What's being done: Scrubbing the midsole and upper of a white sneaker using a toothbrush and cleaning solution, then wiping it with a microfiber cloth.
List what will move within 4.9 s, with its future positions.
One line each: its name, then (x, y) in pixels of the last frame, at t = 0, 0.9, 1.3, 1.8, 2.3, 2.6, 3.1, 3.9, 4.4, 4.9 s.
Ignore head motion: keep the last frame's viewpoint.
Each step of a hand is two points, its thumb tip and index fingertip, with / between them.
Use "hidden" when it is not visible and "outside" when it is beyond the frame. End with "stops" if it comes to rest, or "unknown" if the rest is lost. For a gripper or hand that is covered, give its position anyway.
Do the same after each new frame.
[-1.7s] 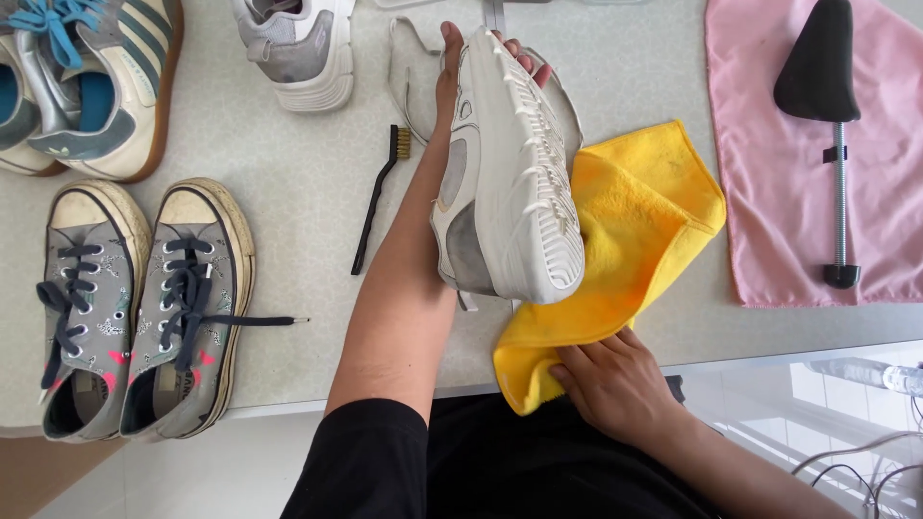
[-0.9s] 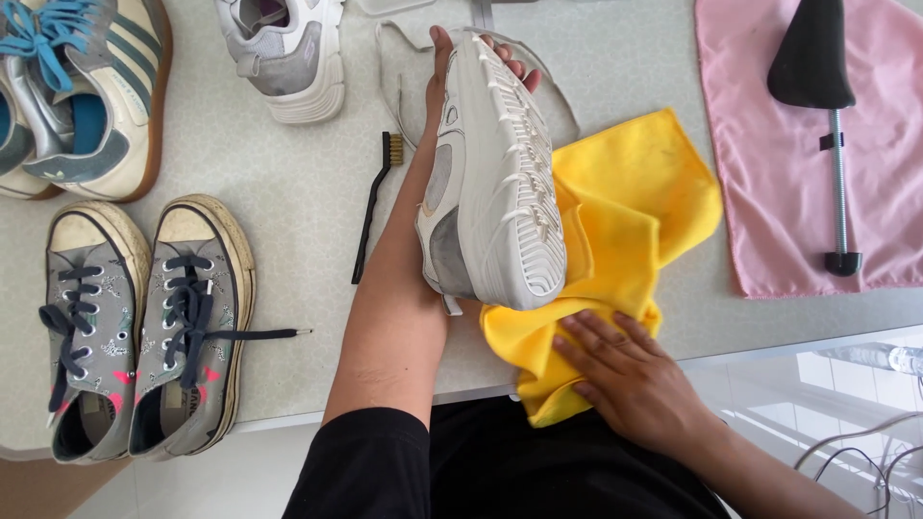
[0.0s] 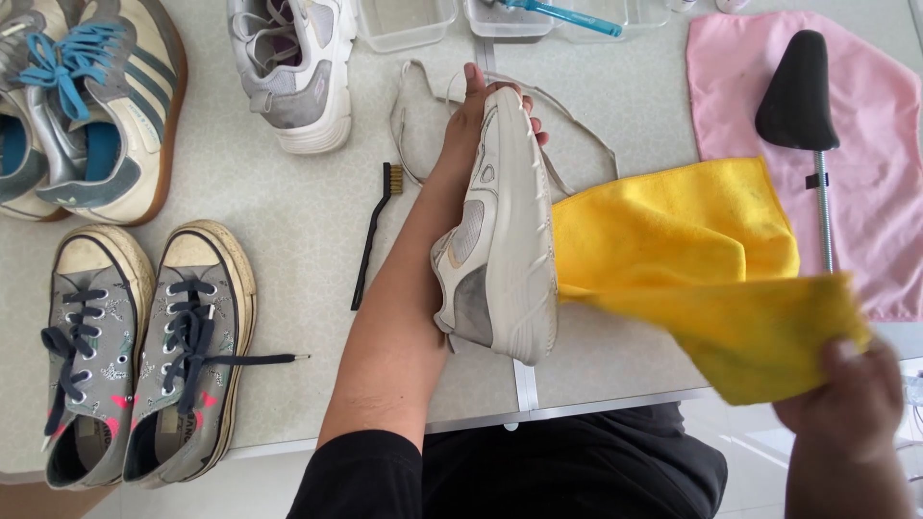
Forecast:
white and grey unlaced sneaker: (499, 228) (505, 244) (505, 229) (513, 240) (531, 232) (577, 245) (576, 299) (530, 226) (531, 222) (542, 215)
yellow microfiber cloth: (699, 274) (621, 184) (602, 298) (709, 120) (640, 231) (736, 228) (663, 198) (856, 325) (694, 249) (668, 232)
left hand: (469, 55)/(522, 103) (496, 65)/(532, 116) (493, 60)/(535, 115) (498, 69)/(538, 101) (524, 65)/(578, 11) (585, 146)/(630, 25) (631, 210)/(670, 41) (478, 46)/outside (464, 34)/outside (538, 30)/outside
right hand: (837, 345)/(799, 311) (557, 258)/(555, 264) (568, 452)/(581, 452) outside (626, 261)/(623, 270) (685, 304)/(673, 294) (677, 276)/(662, 276) outside (788, 89)/(800, 42) (620, 268)/(645, 199)

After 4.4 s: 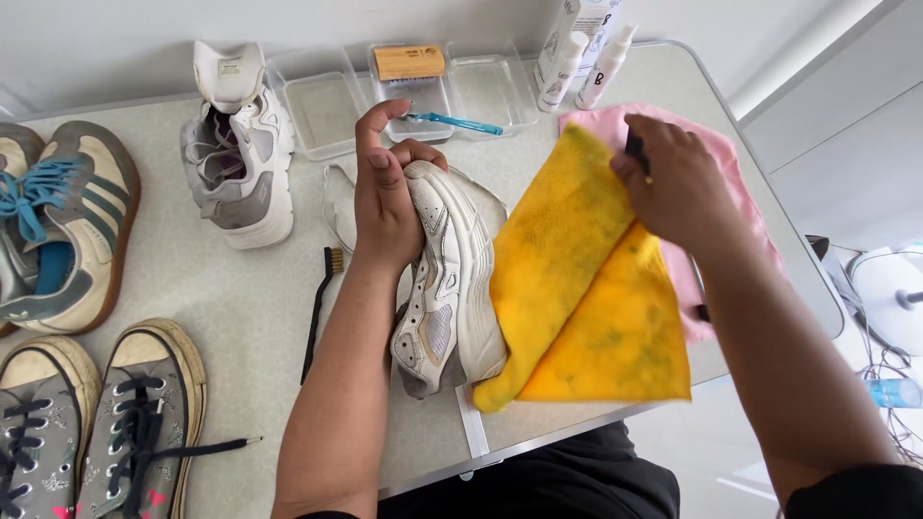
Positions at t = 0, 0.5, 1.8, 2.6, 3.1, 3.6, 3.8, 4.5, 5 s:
white and grey unlaced sneaker: (448, 281) (454, 274) (477, 317) (435, 288) (422, 287) (405, 280) (401, 270) (406, 282) (379, 294)
yellow microfiber cloth: (591, 288) (572, 278) (566, 298) (574, 317) (595, 303) (704, 321) (715, 331) (564, 293) (592, 295)
left hand: (372, 156)/(404, 110) (422, 150)/(443, 118) (421, 232)/(410, 216) (386, 217)/(376, 188) (374, 214)/(371, 190) (348, 216)/(355, 190) (341, 212)/(348, 189) (343, 210)/(350, 189) (346, 214)/(370, 186)
right hand: (620, 165)/(621, 134) (540, 312)/(550, 254) (523, 438)/(530, 349) (639, 387)/(640, 358) (487, 452)/(511, 331) (831, 270)/(773, 229) (822, 231)/(788, 199) (570, 320)/(564, 321) (498, 388)/(504, 316)

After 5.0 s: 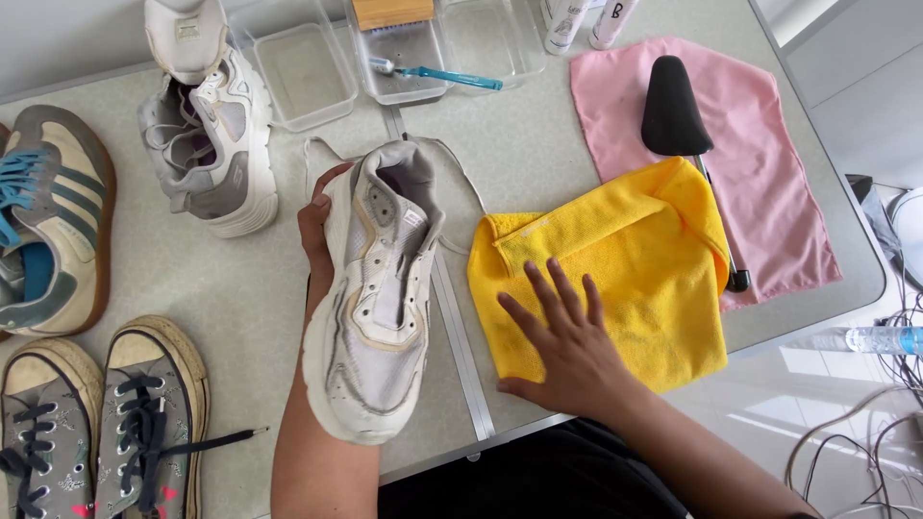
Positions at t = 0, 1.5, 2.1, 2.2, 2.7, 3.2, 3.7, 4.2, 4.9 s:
white and grey unlaced sneaker: (375, 288) (483, 261) (493, 314) (494, 329) (474, 310) (496, 304) (468, 311) (497, 251) (486, 343)
yellow microfiber cloth: (606, 281) (524, 305) (555, 258) (559, 254) (536, 287) (694, 242) (592, 254) (584, 249) (584, 249)
left hand: (331, 206)/(357, 169) (447, 219)/(454, 199) (440, 214)/(451, 192) (442, 214)/(452, 190) (442, 220)/(452, 191) (438, 217)/(445, 192) (405, 228)/(423, 195) (375, 262)/(347, 190) (426, 288)/(422, 263)
right hand: (506, 378)/(510, 303) (555, 441)/(510, 403) (513, 216)/(501, 176) (452, 246)/(446, 203) (583, 394)/(548, 354) (755, 243)/(755, 211) (556, 308)/(565, 264) (592, 317)/(611, 263) (502, 241)/(481, 205)

